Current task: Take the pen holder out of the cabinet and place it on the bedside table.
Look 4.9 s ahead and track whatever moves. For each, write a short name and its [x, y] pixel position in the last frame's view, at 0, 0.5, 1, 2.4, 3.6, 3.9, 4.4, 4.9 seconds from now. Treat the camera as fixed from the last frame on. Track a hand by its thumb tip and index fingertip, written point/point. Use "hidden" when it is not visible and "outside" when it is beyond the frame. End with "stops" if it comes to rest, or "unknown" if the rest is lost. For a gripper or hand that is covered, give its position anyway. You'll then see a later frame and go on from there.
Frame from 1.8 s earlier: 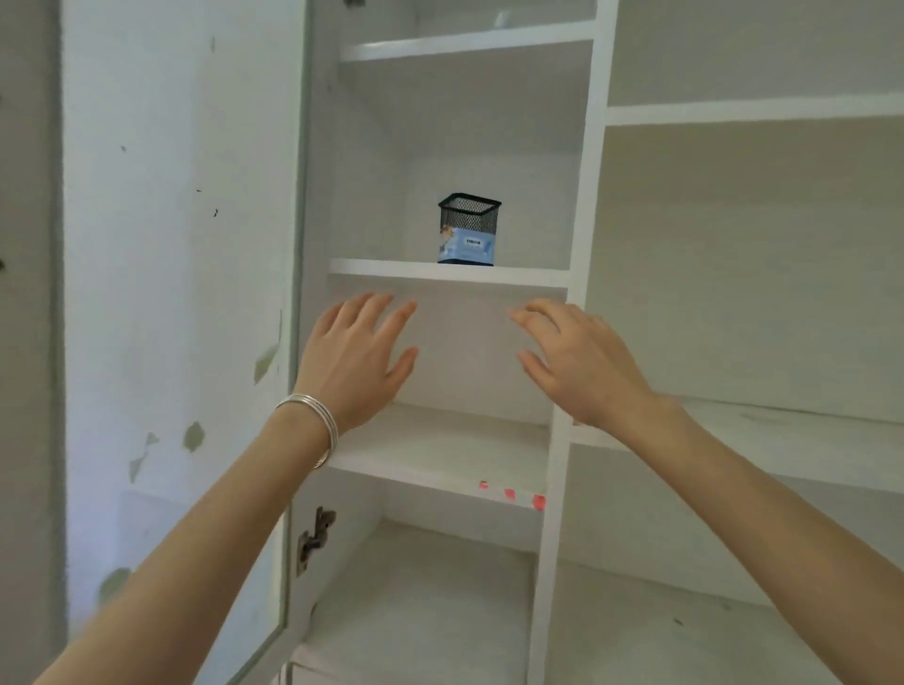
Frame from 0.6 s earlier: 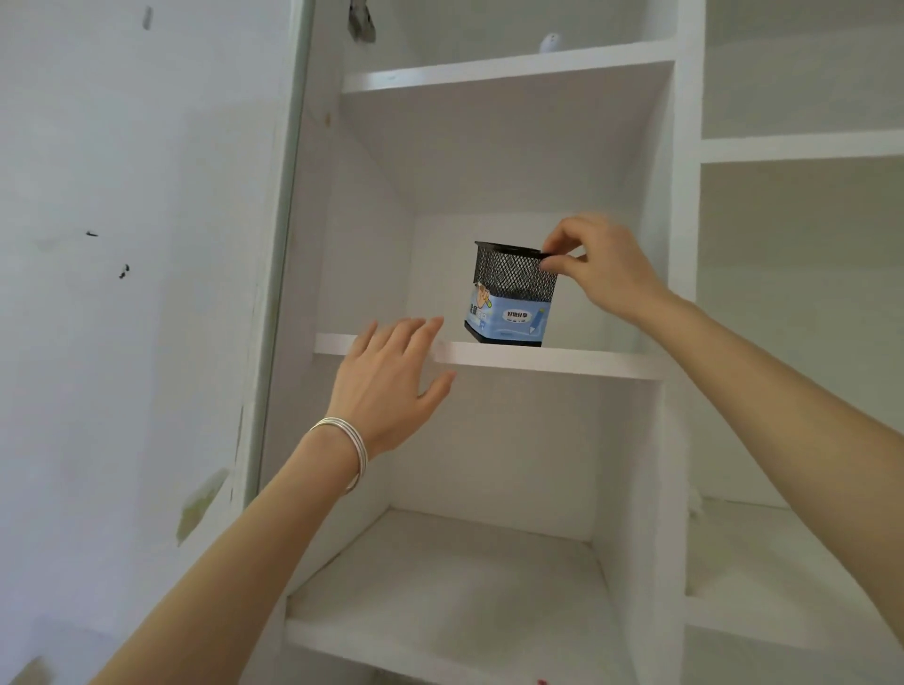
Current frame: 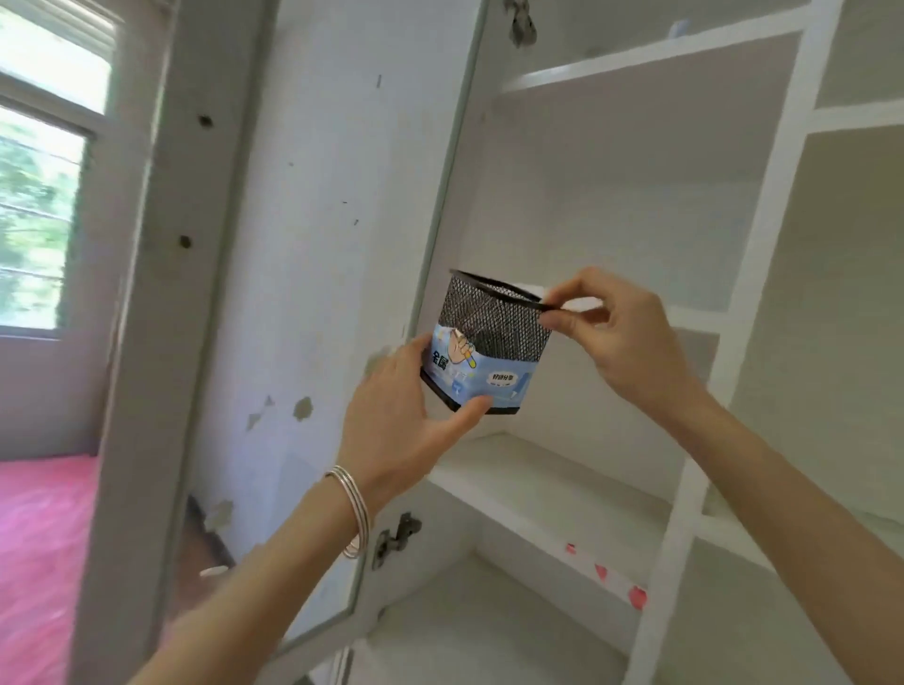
black mesh pen holder with blue label: [487, 345] outside hidden hidden hidden hidden hidden hidden
left hand: [489, 398]/[446, 335] outside unknown
right hand: [536, 317]/[542, 308] outside unknown

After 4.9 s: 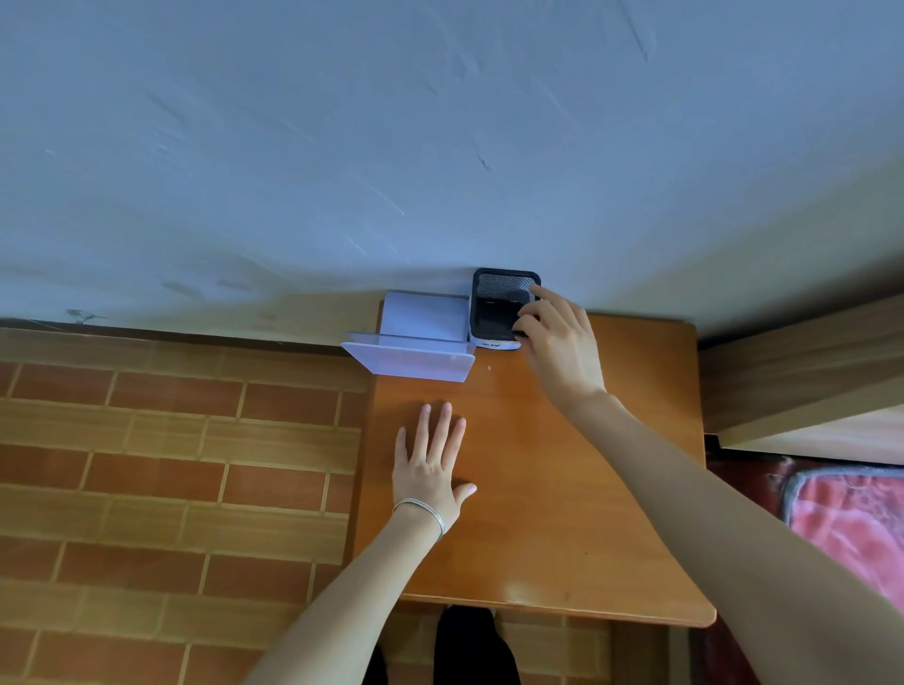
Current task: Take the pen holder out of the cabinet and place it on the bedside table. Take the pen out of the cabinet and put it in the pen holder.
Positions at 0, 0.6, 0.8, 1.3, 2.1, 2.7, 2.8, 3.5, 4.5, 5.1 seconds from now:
left hand: [477, 476]/[459, 415] [444, 464]/[444, 413] [276, 578]/[266, 473] unknown
right hand: [532, 332]/[524, 333] [597, 377]/[569, 315] [493, 469]/[471, 379] unknown

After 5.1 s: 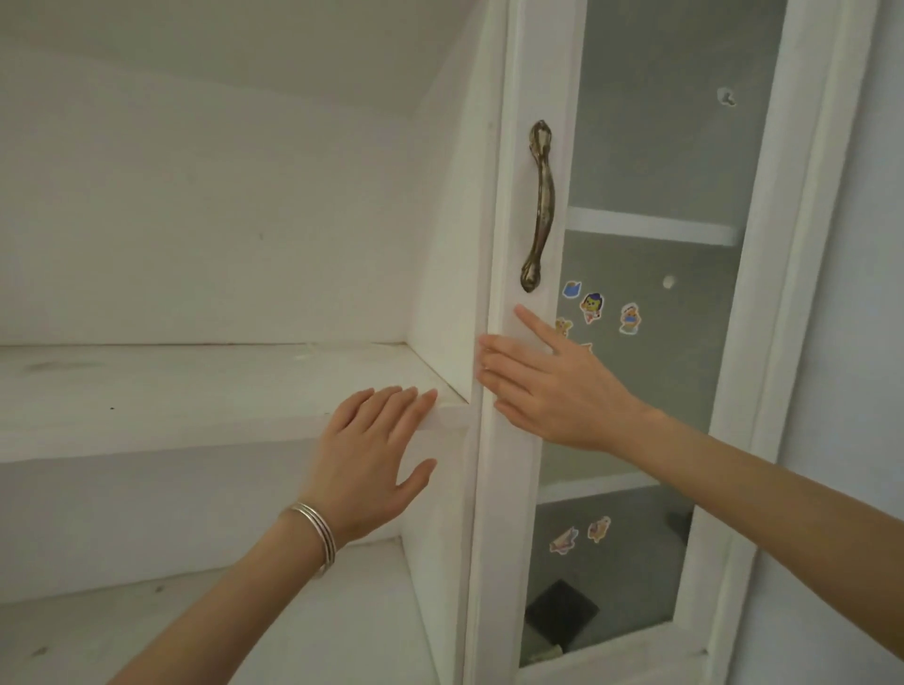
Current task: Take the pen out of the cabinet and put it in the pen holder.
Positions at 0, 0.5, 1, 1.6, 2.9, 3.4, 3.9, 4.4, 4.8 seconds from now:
white glass cabinet door with stickers: [643, 325] [649, 332] [804, 351] outside stops
clear white pen: hidden hidden [570, 439] [570, 439] [570, 439] [570, 439] [565, 436] [648, 461] outside
left hand: [430, 457]/[422, 396] [424, 455]/[421, 393] [536, 507]/[541, 434] outside/[764, 611] [579, 523]/[566, 479] [566, 523]/[562, 467] [562, 525]/[566, 461] [600, 509]/[606, 453] outside/[835, 652]
right hand: [497, 386]/[492, 359] [481, 388]/[501, 366] [698, 455]/[706, 453] outside [701, 517]/[676, 486] [634, 476]/[617, 459] [593, 437]/[581, 424] [675, 472]/[667, 462] outside

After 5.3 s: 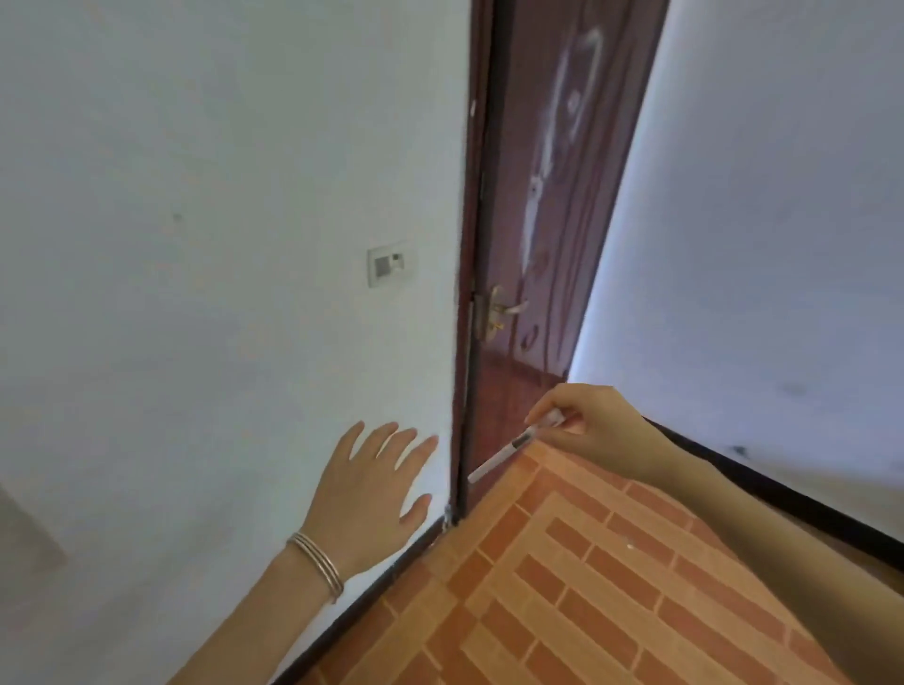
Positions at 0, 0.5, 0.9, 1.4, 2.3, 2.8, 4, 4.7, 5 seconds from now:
clear white pen: [514, 446] outside outside outside outside outside outside outside hidden
left hand: [429, 492]/[421, 455] outside outside outside outside outside outside outside outside
right hand: [529, 434]/[526, 429] outside outside outside outside outside outside outside outside

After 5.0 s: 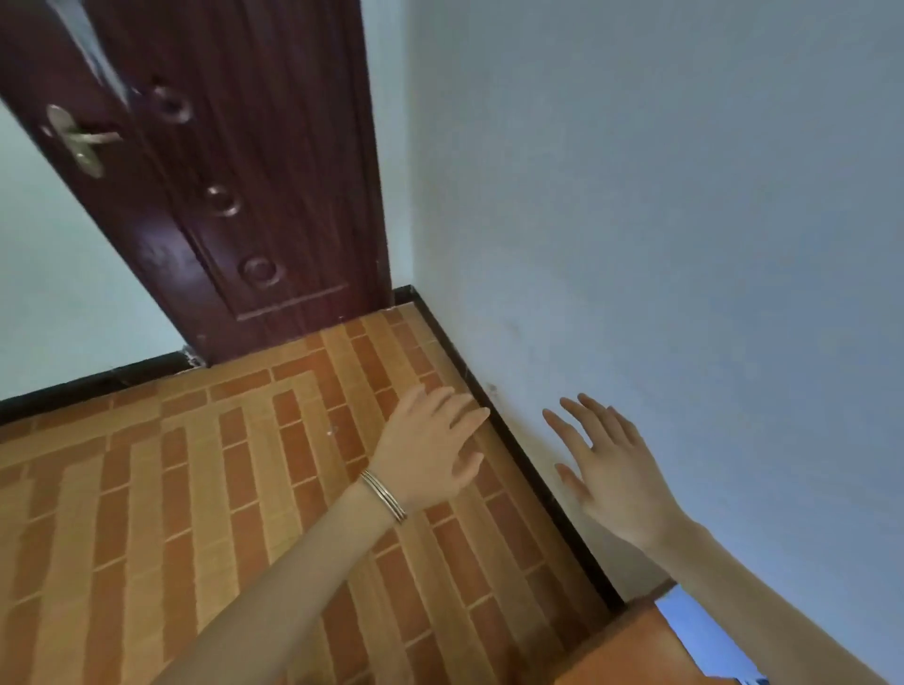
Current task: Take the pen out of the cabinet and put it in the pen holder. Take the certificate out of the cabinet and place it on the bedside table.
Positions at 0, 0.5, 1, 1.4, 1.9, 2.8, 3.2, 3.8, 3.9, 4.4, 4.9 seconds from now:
left hand: [479, 453]/[478, 418] outside outside outside outside outside outside outside outside outside outside
right hand: [560, 462]/[553, 414] outside outside outside outside outside outside outside outside outside outside

